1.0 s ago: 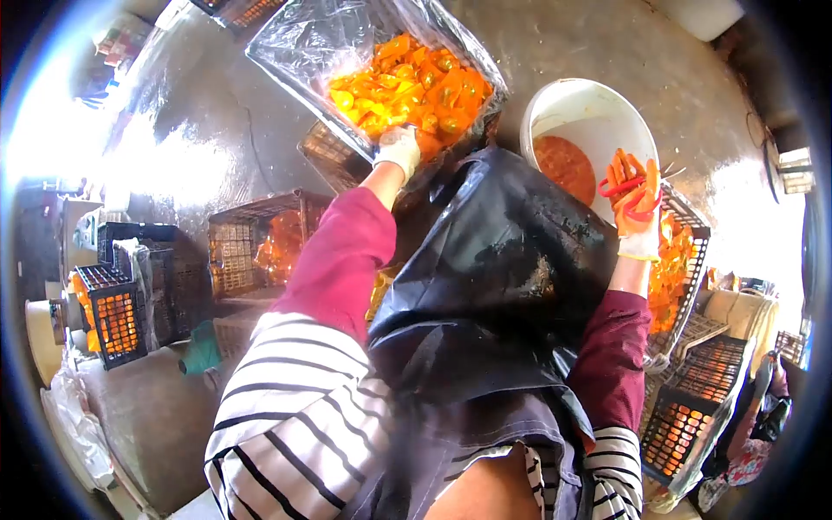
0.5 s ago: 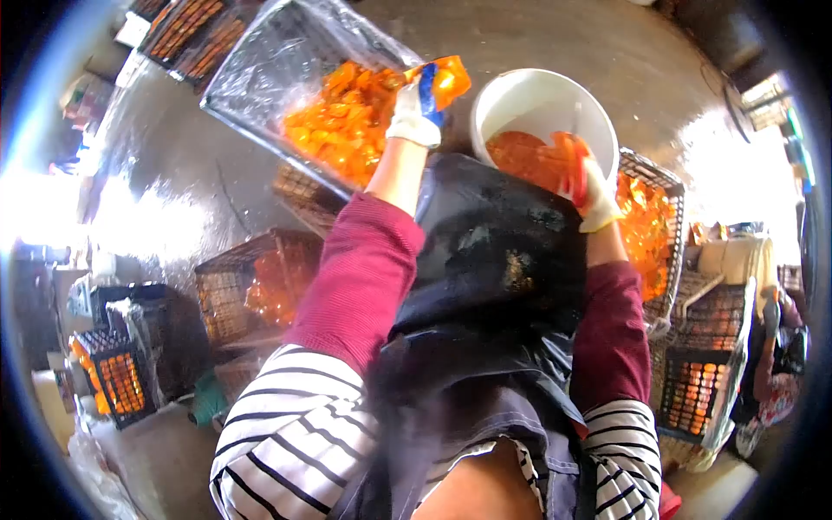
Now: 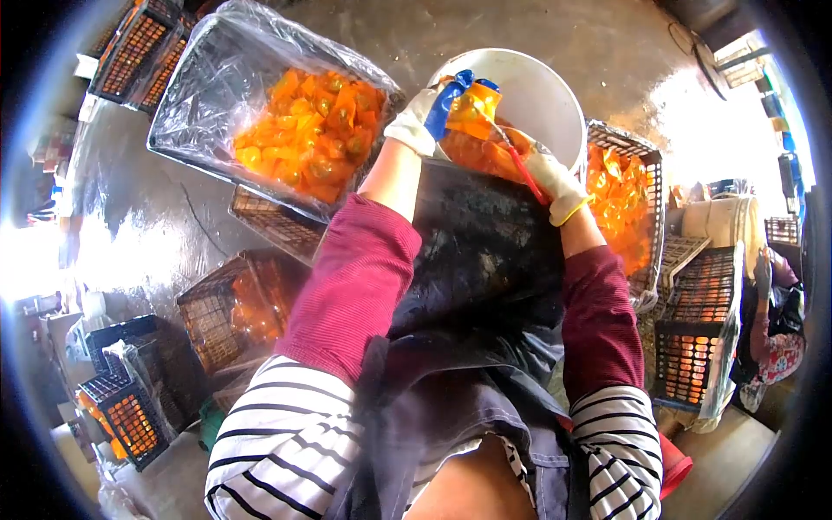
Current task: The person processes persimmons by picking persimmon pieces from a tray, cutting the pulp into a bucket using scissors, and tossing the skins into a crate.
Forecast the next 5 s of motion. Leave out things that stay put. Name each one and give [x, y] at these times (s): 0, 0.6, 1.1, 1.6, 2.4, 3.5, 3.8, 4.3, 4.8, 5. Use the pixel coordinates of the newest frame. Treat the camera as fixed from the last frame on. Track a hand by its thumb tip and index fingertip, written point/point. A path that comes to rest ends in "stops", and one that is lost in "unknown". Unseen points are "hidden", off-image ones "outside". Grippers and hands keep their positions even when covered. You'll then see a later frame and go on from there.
red-handled scissors: [511, 149] [515, 139] [508, 137] [507, 139] [512, 137] [573, 149] [556, 138] [509, 150] [522, 129] [520, 143]
orange persimmon piece: [474, 108] [492, 89] [488, 99] [492, 100] [498, 97] hidden hidden hidden hidden hidden
orange persimmon piece: hidden hidden hidden hidden hidden hidden [315, 127] [434, 81] [489, 101] [457, 67]
left hand: [455, 76]/[460, 87] [476, 91]/[475, 73] [466, 82]/[472, 79] [481, 106]/[469, 91] [483, 104]/[474, 93] [333, 154]/[320, 151] [295, 114]/[310, 107] [417, 67]/[428, 67] [482, 95]/[480, 89] [456, 81]/[459, 83]
right hand: [498, 149]/[495, 134] [501, 133]/[502, 125] [494, 141]/[497, 134] [495, 141]/[493, 133] [511, 135]/[514, 127] [581, 121]/[557, 117] [560, 113]/[536, 113] [489, 152]/[487, 147] [507, 128]/[507, 123] [498, 130]/[501, 122]

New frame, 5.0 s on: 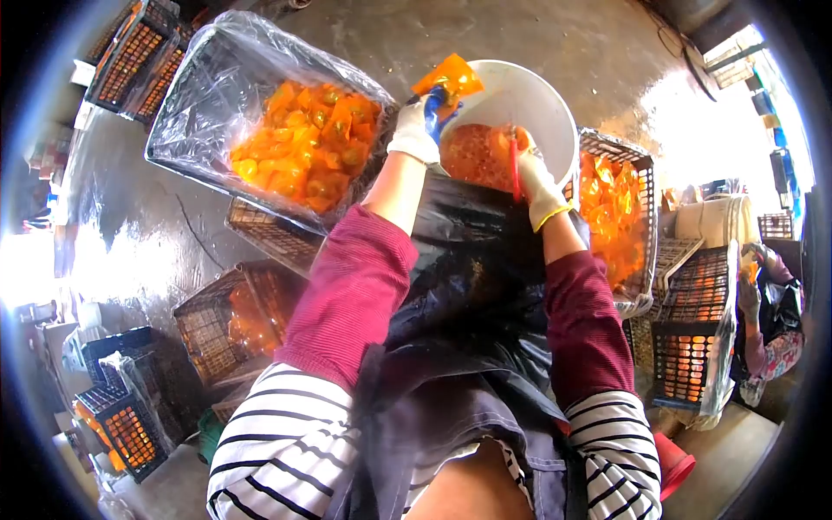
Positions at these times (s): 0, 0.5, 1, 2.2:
red-handled scissors: [514, 153] [499, 147] stops
orange persimmon piece: [451, 79] [475, 91] [484, 105] [477, 102]
left hand: [450, 93]/[453, 95] [464, 95]/[462, 96] [470, 103]/[471, 96] [471, 109]/[469, 99]

